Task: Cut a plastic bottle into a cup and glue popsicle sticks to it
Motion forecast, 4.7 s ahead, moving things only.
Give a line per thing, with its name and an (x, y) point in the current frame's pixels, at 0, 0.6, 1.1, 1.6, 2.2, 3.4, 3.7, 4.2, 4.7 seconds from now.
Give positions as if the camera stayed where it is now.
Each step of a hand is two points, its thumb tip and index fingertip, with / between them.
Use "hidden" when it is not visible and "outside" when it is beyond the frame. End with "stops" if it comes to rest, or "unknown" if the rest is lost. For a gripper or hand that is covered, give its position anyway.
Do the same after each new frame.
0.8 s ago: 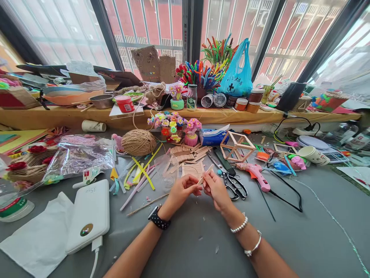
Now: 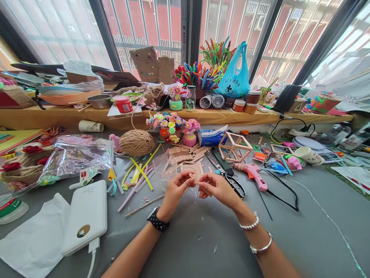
wooden popsicle stick: (195, 186) (194, 189) (187, 185) (188, 184) (187, 190) (186, 186) (187, 186) (184, 184) (184, 183)
left hand: (195, 180)/(194, 174) (195, 182)/(194, 179) (196, 183)/(198, 180) (194, 186)/(199, 180) (189, 176)/(191, 186) (193, 179)/(193, 191) (196, 182)/(198, 190) stops
right hand: (198, 183)/(199, 184) (198, 180)/(197, 183) (200, 180)/(194, 179) (201, 184)/(197, 187) (198, 191)/(191, 187) (197, 187)/(194, 188) stops

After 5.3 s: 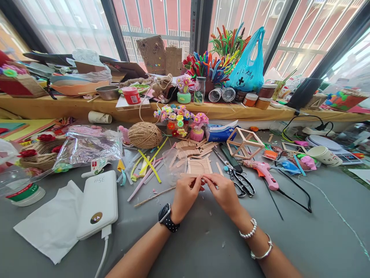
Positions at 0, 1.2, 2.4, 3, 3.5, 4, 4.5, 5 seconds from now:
left hand: (203, 177)/(206, 185) (200, 176)/(205, 186) (200, 177)/(203, 186) (200, 179)/(201, 186) (200, 180)/(201, 188) (200, 178)/(201, 184) (198, 177)/(199, 191) (197, 176)/(198, 188)
right hand: (206, 178)/(200, 177) (204, 179)/(200, 181) (202, 178)/(199, 180) (203, 181)/(199, 182) (203, 180)/(201, 185) (203, 179)/(201, 182) (217, 174)/(213, 179) (206, 178)/(201, 176)

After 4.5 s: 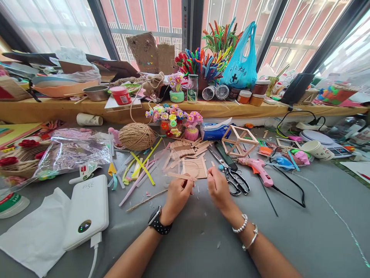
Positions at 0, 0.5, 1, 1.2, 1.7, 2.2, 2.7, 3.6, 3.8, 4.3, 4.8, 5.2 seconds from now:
right hand: (212, 173)/(207, 179) (200, 179)/(195, 177) (199, 182)/(193, 181) (198, 182)/(196, 185) (198, 183)/(196, 188) (197, 183)/(191, 187) (197, 184)/(192, 186) (197, 183)/(192, 188) (197, 184)/(191, 185) (197, 185)/(194, 187) (196, 184)/(195, 189) (197, 182)/(194, 190)

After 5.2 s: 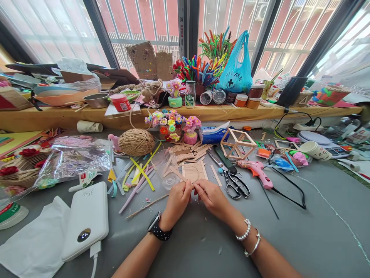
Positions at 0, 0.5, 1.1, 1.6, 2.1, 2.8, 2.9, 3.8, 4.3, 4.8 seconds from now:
wooden popsicle stick: (182, 177) (184, 177) (183, 177) (182, 177) (177, 184) (181, 189) (183, 191) (178, 188) (184, 189) (185, 191)
right hand: (196, 186)/(194, 195) (196, 189)/(193, 195) (196, 189)/(194, 193) (197, 187)/(194, 195) (199, 182)/(196, 196) (197, 188)/(195, 192) (197, 188)/(197, 193) (201, 180)/(198, 187) (197, 188)/(193, 188) (198, 187)/(196, 193)

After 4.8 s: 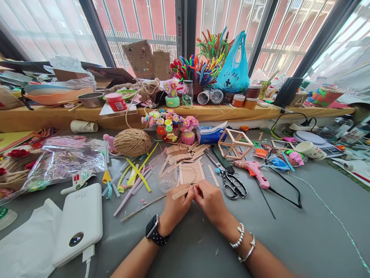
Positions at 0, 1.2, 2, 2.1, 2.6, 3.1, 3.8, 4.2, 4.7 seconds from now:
wooden popsicle stick: (182, 192) (180, 190) (179, 186) (179, 186) (178, 188) (176, 187) (179, 184) (199, 171) (201, 182)
left hand: (192, 187)/(191, 199) (193, 185)/(195, 198) (191, 185)/(191, 197) (190, 185)/(191, 198) (189, 185)/(189, 198) (189, 185)/(190, 201) (192, 184)/(194, 205) (166, 185)/(154, 191) (172, 174)/(161, 164)
right hand: (195, 188)/(193, 194) (196, 182)/(194, 177) (195, 188)/(189, 189) (195, 189)/(190, 190) (196, 188)/(191, 191) (208, 178)/(209, 188) (193, 188)/(194, 192) (209, 171)/(207, 172) (211, 171)/(210, 169)

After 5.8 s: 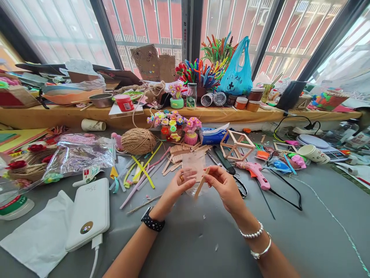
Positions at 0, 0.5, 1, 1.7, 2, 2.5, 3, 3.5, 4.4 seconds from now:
wooden popsicle stick: (200, 186) (203, 180) (201, 177) (207, 178) (206, 174) (210, 170) (207, 174) stops
clear plastic bottle cup: (193, 173) (196, 180) (199, 176) (198, 175) (195, 171) (190, 167) (197, 170) stops
left hand: (195, 179)/(193, 169) (204, 193)/(197, 167) (203, 192)/(194, 165) (194, 181)/(196, 165) (194, 182)/(195, 168) (198, 183)/(185, 169) (197, 182)/(195, 166) (198, 181)/(193, 169) (202, 189)/(192, 167)
right hand: (205, 176)/(204, 172) (208, 174)/(206, 165) (198, 181)/(204, 160) (205, 175)/(205, 157) (206, 172)/(202, 161) (210, 172)/(206, 171) (208, 173)/(204, 175) (206, 174)/(205, 178) (202, 176)/(205, 181)

